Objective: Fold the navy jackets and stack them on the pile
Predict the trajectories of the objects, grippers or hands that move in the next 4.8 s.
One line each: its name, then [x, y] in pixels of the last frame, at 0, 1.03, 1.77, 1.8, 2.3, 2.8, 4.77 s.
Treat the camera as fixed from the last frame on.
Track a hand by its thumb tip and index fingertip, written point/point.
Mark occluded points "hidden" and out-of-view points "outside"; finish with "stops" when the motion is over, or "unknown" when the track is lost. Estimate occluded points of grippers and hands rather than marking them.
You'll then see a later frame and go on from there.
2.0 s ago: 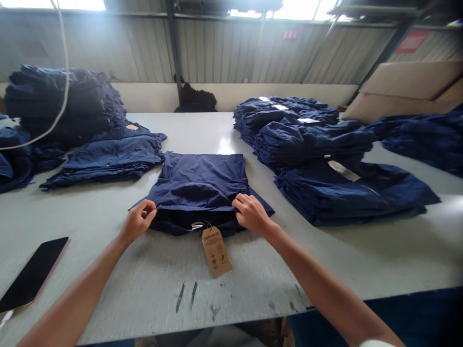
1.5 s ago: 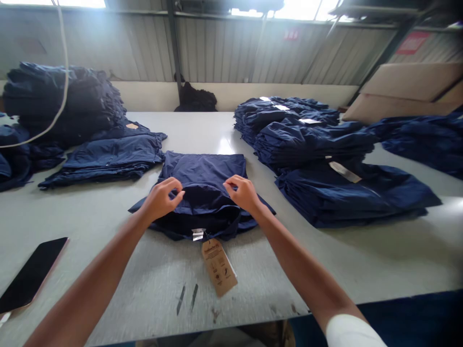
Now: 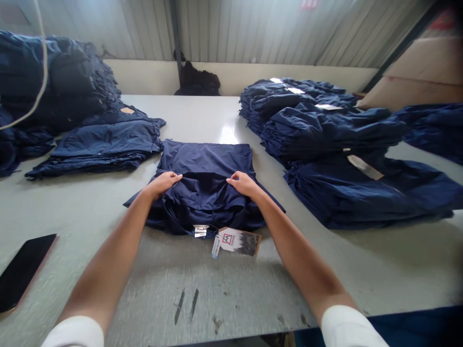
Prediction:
navy jacket with hang tags: [205, 187] [205, 187] [205, 190] [205, 190] [205, 189] [203, 205] [200, 255]
left hand: [186, 177]/[180, 183] [161, 204]/[168, 199] unknown
right hand: [228, 181]/[230, 183] [247, 201]/[242, 201] [237, 207]/[243, 205] [233, 203]/[239, 201] [217, 221]/[209, 197] [224, 245]/[213, 217] [268, 263]/[266, 251]

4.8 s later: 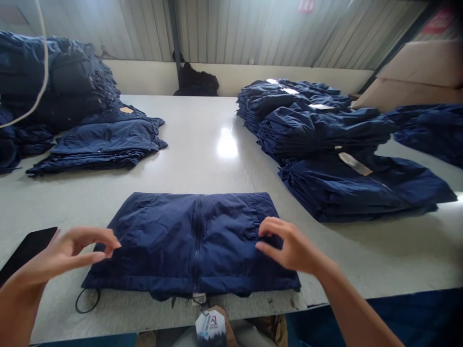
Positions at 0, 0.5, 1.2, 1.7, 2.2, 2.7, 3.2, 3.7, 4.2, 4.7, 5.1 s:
navy jacket with hang tags: [195, 243] [197, 211] [199, 176] [200, 179] [198, 205] [202, 234] stops
right hand: [258, 248]/[257, 239] [240, 232]/[226, 210] [251, 187]/[247, 185] [246, 195]/[237, 186] [264, 194]/[262, 198] [248, 194]/[243, 196] [207, 207]/[202, 189] [204, 211]/[196, 206] [200, 207]/[197, 186] [199, 207]/[197, 198] [198, 212]/[195, 198]

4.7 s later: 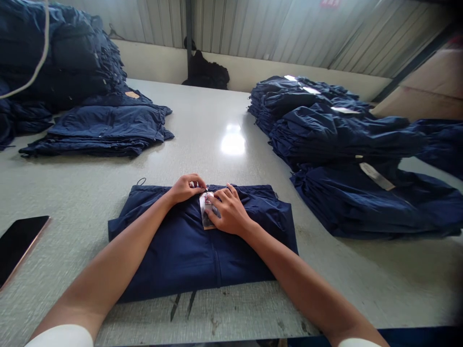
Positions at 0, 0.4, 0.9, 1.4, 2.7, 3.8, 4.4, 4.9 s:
left hand: [205, 189]/[206, 189] [204, 184]/[203, 182] [204, 184]/[204, 180] [206, 186]/[204, 182] [201, 183]/[201, 181] [200, 191]/[205, 192] [200, 189]/[203, 188] [188, 197]/[183, 193]
right hand: [206, 210]/[205, 199] [205, 214]/[203, 199] [202, 224]/[205, 202] [203, 226]/[206, 205] [216, 203]/[209, 208] [212, 205]/[208, 210] [212, 207]/[208, 209] [234, 190]/[238, 191]

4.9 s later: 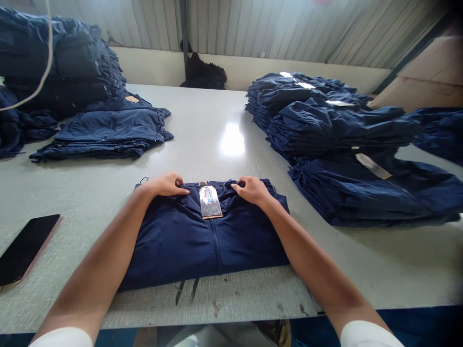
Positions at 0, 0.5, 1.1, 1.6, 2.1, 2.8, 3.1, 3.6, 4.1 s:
navy jacket with hang tags: [208, 233] [212, 225] [215, 232] [213, 219] [216, 214] [385, 178] outside [433, 161] [440, 165]
left hand: [189, 192]/[184, 189] [184, 185]/[183, 182] [138, 215]/[126, 208] [148, 218]/[147, 212] [149, 197]/[159, 207] [259, 171]/[254, 177] [355, 130]/[350, 140] [348, 166]/[338, 174] [250, 190]/[250, 193]
right hand: [232, 184]/[237, 186] [239, 183]/[240, 184] [277, 198]/[289, 213] [270, 210]/[276, 212] [277, 204]/[272, 209] [395, 189]/[383, 176] outside [380, 168]/[385, 162] [264, 189]/[262, 186]

